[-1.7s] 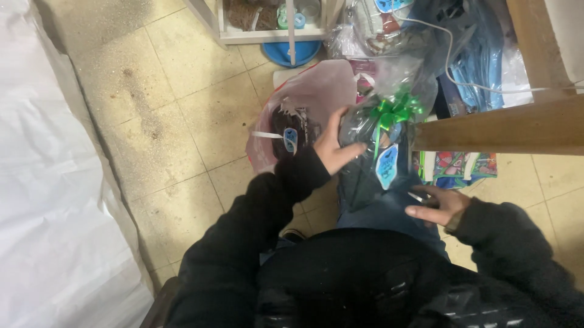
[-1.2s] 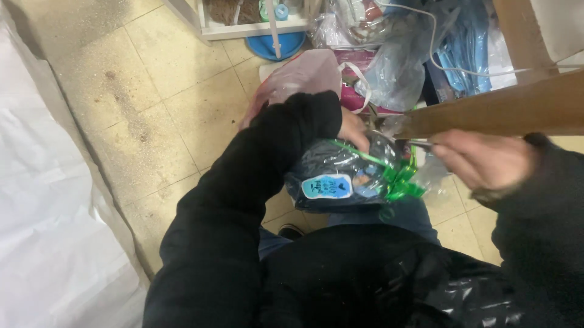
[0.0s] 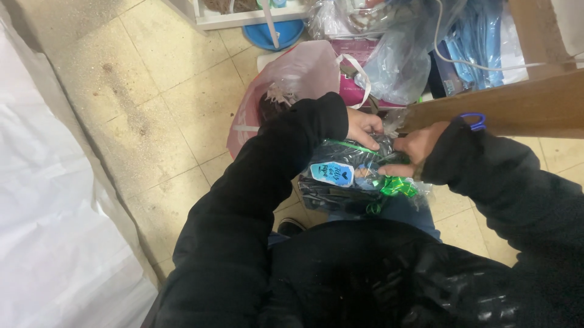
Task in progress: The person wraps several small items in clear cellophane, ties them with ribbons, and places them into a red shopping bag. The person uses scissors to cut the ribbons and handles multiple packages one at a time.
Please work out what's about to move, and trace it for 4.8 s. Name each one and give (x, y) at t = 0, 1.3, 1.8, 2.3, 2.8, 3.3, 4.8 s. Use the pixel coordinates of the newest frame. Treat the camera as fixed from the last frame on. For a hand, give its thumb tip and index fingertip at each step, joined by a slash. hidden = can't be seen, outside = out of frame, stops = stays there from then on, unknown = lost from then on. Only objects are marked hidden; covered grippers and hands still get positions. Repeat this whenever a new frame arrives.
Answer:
cellophane gift package with dark green bow: (351, 176) (359, 179) (367, 185) (371, 189) (372, 194) (369, 193) (372, 189)
blue-handled scissors: (461, 125) (441, 153) (427, 153) (413, 153) (414, 162) (422, 166) (518, 218)
left hand: (376, 151)/(379, 138) (375, 154)/(380, 153) (394, 171)/(394, 166) (395, 167)/(392, 163) (392, 176)/(391, 166) (390, 171)/(389, 165) (388, 168)/(389, 163)
right hand: (383, 175)/(407, 158) (426, 119)/(431, 142) (411, 120)/(408, 134) (398, 159)/(416, 164) (398, 169)/(408, 171) (414, 172)/(410, 182) (510, 251)/(506, 229)

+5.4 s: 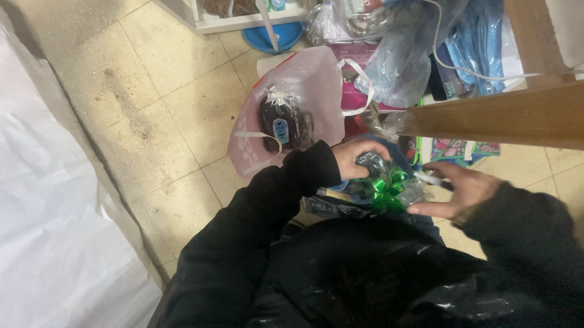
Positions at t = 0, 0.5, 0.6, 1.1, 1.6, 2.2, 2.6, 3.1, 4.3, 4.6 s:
cellophane gift package with dark green bow: (367, 189) (373, 181) (365, 162) (300, 92) (293, 120) (277, 113) stops
blue-handled scissors: (440, 182) (470, 163) (495, 132) (372, 136) (352, 148) (345, 152) (321, 149) (297, 163) outside outside
red shopping bag: (288, 109) (288, 109) (288, 109) (288, 109) (285, 111) (291, 114) (304, 114) stops
left hand: (367, 172)/(386, 157) (370, 162)/(379, 143) (353, 139)/(362, 121) (287, 93)/(280, 83) (292, 106)/(287, 100) (310, 171)/(308, 171) (283, 158)/(290, 148) (164, 180)/(165, 165) outside outside
right hand: (415, 211)/(427, 171) (462, 168)/(444, 153) (491, 148)/(463, 114) (351, 138)/(353, 124) (335, 162)/(326, 152) (331, 165)/(326, 156) (312, 157)/(307, 138) (304, 173)/(289, 158) outside outside

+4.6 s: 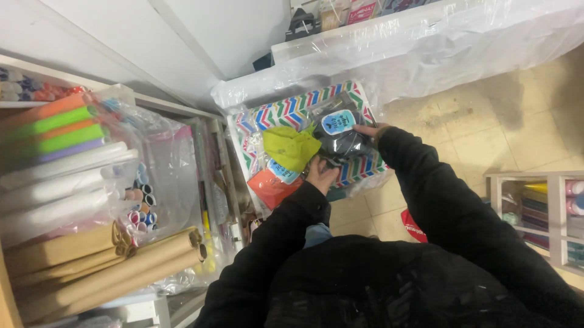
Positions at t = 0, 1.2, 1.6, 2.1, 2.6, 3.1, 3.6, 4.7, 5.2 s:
blue-handled scissors: (393, 168) (388, 240) (400, 257) (440, 290) (407, 274) (402, 267) (408, 279) hidden (416, 280)
cellophane gift package with lime green bow: (339, 137) (412, 189) (449, 211) (483, 236) (468, 238) (462, 227) (444, 228) (438, 219) (438, 219)
cellophane gift package with white bow: hidden hidden hidden (409, 269) (409, 269) (409, 269) (409, 269) (397, 259) (410, 254)
left hand: (336, 170)/(317, 156) (389, 216)/(389, 199) (436, 216)/(434, 189) (457, 239)/(456, 213) (443, 242)/(453, 221) (448, 235)/(449, 212) (435, 230)/(433, 210) (400, 241)/(404, 241) (403, 241)/(425, 244)
right hand: (359, 128)/(361, 133) (409, 218)/(398, 222) (414, 235)/(408, 235) (431, 274)/(431, 275) (402, 264)/(400, 264) (399, 260)/(395, 261) (404, 270)/(408, 274) (397, 269)/(394, 272) (414, 284)/(416, 276)

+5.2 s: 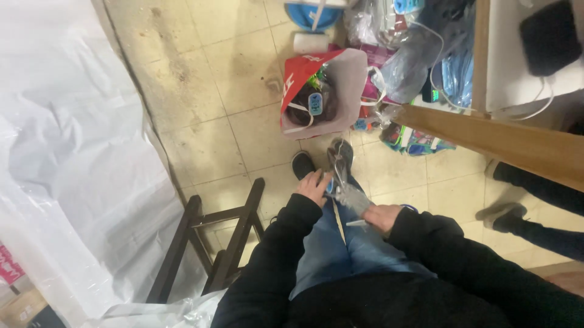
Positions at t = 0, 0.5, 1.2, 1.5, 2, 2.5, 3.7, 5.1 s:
blue-handled scissors: (370, 220) (357, 270) outside outside outside outside hidden hidden
cellophane gift package with white bow: (342, 190) (330, 225) (220, 270) outside outside outside (216, 326) outside
left hand: (324, 198)/(331, 173) (317, 219)/(323, 216) (238, 269)/(234, 247) outside outside outside outside outside
right hand: (374, 226)/(363, 219) (366, 273)/(349, 266) outside outside outside outside outside outside

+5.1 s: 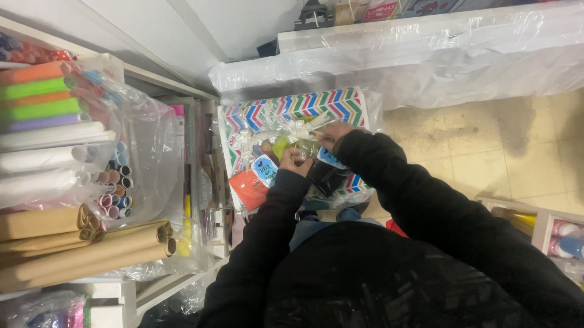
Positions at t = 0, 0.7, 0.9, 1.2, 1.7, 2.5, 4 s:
blue-handled scissors: hidden hidden (328, 156) hidden hidden hidden (326, 177)
left hand: (313, 160)/(299, 151) (312, 156)/(305, 149) (298, 149)/(293, 146) (283, 143)/(285, 147) (280, 136)/(281, 134) (297, 131)/(301, 125) (295, 134)/(295, 129)
right hand: (321, 145)/(324, 139) (333, 161)/(337, 153) (328, 158)/(329, 154) (333, 166)/(319, 161) (315, 154)/(312, 154) (301, 143)/(316, 145) (328, 172)/(339, 174)

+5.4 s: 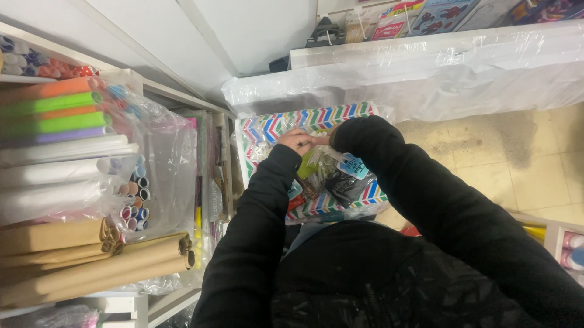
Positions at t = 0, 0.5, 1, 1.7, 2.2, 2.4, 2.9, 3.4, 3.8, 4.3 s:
left hand: (314, 144)/(313, 141) (311, 143)/(309, 140) (307, 140)/(304, 135) (307, 152)/(310, 148) (299, 122)/(299, 118) (308, 120)/(304, 106) (317, 145)/(315, 142) (315, 145)/(312, 143) stops
right hand: (314, 138)/(333, 137) (313, 140)/(324, 140) (343, 117)/(349, 128) (325, 151)/(313, 134) (318, 146)/(325, 139) (317, 143)/(328, 143) (330, 147)/(318, 139) (315, 141)/(324, 144) (331, 153)/(332, 153) (351, 146)/(356, 145)

